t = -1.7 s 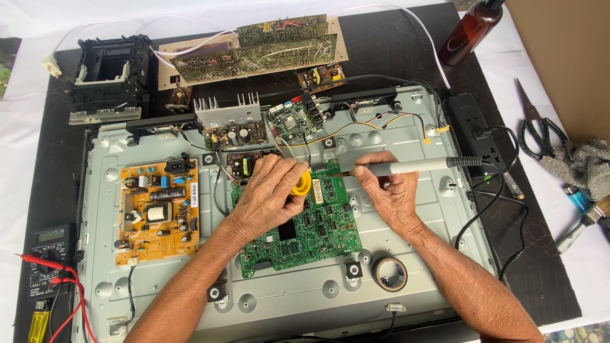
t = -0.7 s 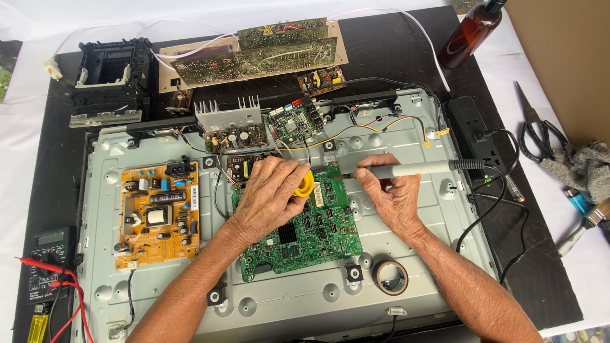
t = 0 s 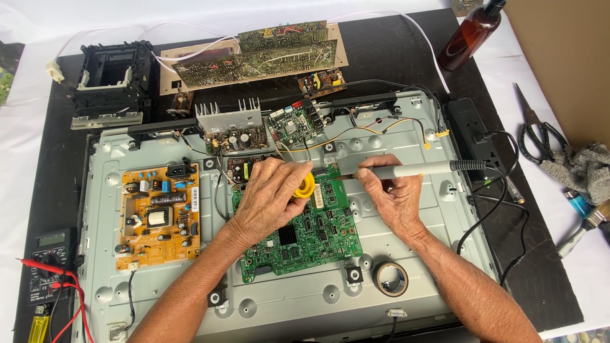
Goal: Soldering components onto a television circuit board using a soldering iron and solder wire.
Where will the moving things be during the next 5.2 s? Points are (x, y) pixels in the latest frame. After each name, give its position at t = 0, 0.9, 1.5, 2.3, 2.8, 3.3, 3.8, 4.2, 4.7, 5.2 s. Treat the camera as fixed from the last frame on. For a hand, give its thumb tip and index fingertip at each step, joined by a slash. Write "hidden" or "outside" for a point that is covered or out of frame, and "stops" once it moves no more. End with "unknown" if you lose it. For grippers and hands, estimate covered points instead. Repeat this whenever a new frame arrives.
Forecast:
left hand: (303, 191)/(313, 163) (302, 194)/(309, 167) (301, 195)/(307, 168) (302, 191)/(308, 168) (301, 190)/(307, 168) (299, 187)/(306, 164) (298, 188)/(304, 164) (297, 189)/(302, 166) (296, 190)/(301, 169) (297, 195)/(300, 172)
right hand: (359, 171)/(363, 166) (357, 171)/(360, 167) (360, 169)/(362, 165) (361, 167)/(363, 162) (358, 170)/(361, 165) (357, 171)/(360, 165) (355, 173)/(357, 165) (351, 174)/(354, 167) stops

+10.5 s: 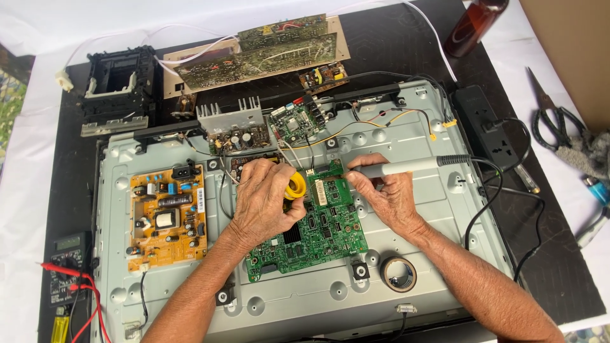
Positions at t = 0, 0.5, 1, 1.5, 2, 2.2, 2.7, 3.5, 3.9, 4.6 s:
grey soldering iron: (396, 168) (396, 171) (416, 171) (410, 173) (407, 175) stops
yellow solder wire spool: (295, 185) (295, 186) (302, 196) (303, 194) (302, 194) (301, 193) (300, 191) (300, 193) stops
left hand: (297, 193)/(295, 172) (298, 194)/(295, 173) (304, 202)/(304, 182) (305, 202)/(306, 182) (305, 202)/(305, 182) (305, 201)/(304, 182) (304, 199)/(302, 181) (305, 201)/(303, 182) stops
right hand: (346, 172)/(349, 162) (345, 179)/(350, 169) (357, 173)/(357, 168) (355, 178)/(355, 176) (354, 180)/(354, 177) (355, 181)/(355, 179) (357, 178)/(357, 175) (353, 180)/(355, 176) (353, 181)/(354, 177) (353, 181)/(353, 181)

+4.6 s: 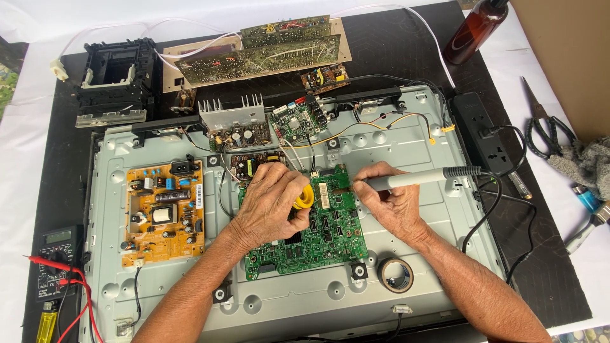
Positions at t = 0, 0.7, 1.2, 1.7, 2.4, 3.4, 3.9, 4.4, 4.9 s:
grey soldering iron: (406, 179) (434, 192) (419, 198) (401, 233) (408, 217) stops
right hand: (355, 182)/(354, 182) (377, 190)/(376, 177) (361, 195)/(366, 180) (350, 212)/(357, 198) (354, 203)/(360, 189) (356, 208)/(361, 197) stops

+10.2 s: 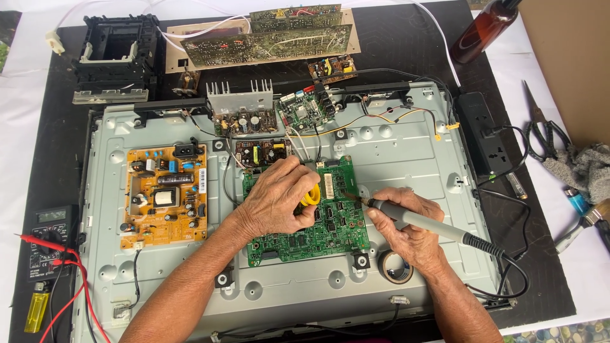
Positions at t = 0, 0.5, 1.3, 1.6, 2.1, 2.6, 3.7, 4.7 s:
grey soldering iron: (424, 223) (436, 215) (428, 220) (429, 219) (429, 218) (432, 219) (431, 221) (427, 224)

